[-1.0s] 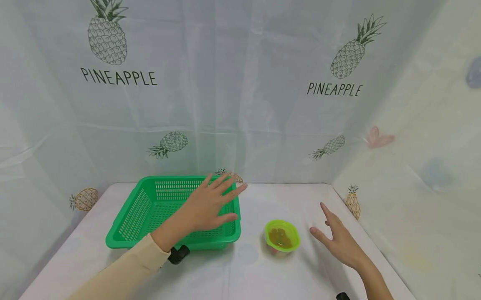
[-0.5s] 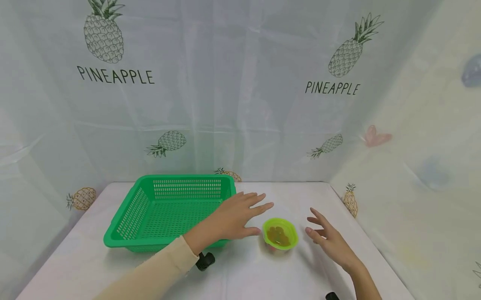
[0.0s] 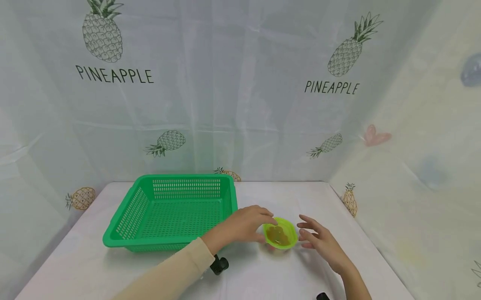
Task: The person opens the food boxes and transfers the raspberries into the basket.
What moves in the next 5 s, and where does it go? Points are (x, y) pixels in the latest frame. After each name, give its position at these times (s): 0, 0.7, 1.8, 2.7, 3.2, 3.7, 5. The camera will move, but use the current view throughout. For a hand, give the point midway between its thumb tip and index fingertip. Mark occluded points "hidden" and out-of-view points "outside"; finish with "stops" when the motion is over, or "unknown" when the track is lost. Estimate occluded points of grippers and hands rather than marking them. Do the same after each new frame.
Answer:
left hand: (273, 236) (272, 242) (273, 249) (278, 247) stops

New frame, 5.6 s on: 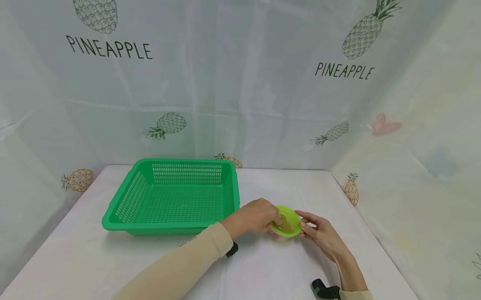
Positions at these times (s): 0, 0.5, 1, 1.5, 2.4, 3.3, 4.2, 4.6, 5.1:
lime green round lid: (286, 222) (288, 221) (288, 219) (287, 220) (293, 210) (291, 180) (279, 186) (269, 192) (266, 195)
left hand: (278, 236) (279, 233) (279, 231) (278, 233) (284, 215) (284, 182) (271, 188) (262, 193) (257, 195)

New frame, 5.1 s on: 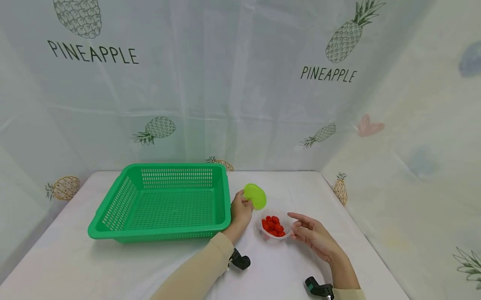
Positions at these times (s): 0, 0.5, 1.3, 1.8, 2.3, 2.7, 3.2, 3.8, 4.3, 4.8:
left hand: (248, 198) (247, 198) (273, 192) (277, 203) (276, 218) (278, 226) (278, 228) (279, 230) (280, 231) (281, 226)

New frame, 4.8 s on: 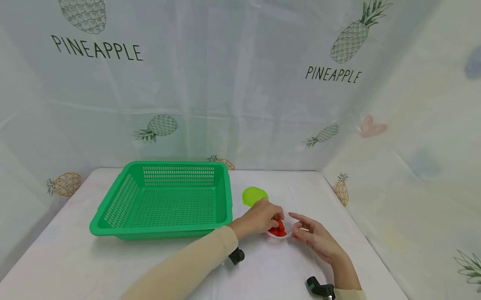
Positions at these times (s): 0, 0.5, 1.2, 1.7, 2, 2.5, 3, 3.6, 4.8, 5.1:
red raspberry: (276, 219) (265, 202) (217, 172) (203, 179) (202, 184) (201, 190) (201, 193) (201, 193) hidden hidden
left hand: (283, 226) (269, 206) (218, 175) (202, 181) (201, 186) (201, 192) (201, 194) (202, 194) (260, 198) (274, 209)

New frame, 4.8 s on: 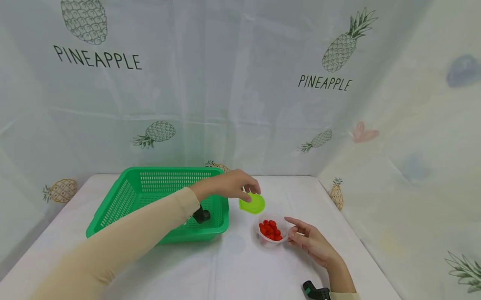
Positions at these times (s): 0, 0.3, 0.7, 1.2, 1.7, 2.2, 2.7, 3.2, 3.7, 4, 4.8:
red raspberry: hidden hidden hidden hidden hidden hidden hidden (268, 231) (269, 227) (268, 213) (220, 178)
left hand: (256, 201) (270, 212) (274, 224) (271, 228) (269, 232) (268, 235) (267, 235) (271, 236) (272, 232) (271, 217) (221, 181)

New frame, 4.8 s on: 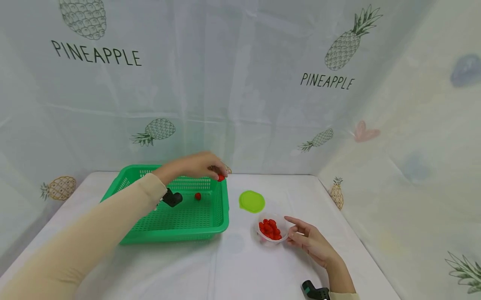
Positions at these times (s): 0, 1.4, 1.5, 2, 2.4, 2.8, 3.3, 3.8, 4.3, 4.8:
red raspberry: (221, 178) (192, 191) stops
left hand: (222, 180) (193, 195) (193, 195) (193, 196) (192, 197) (200, 188) (238, 194) (267, 214) (274, 224) (271, 229)

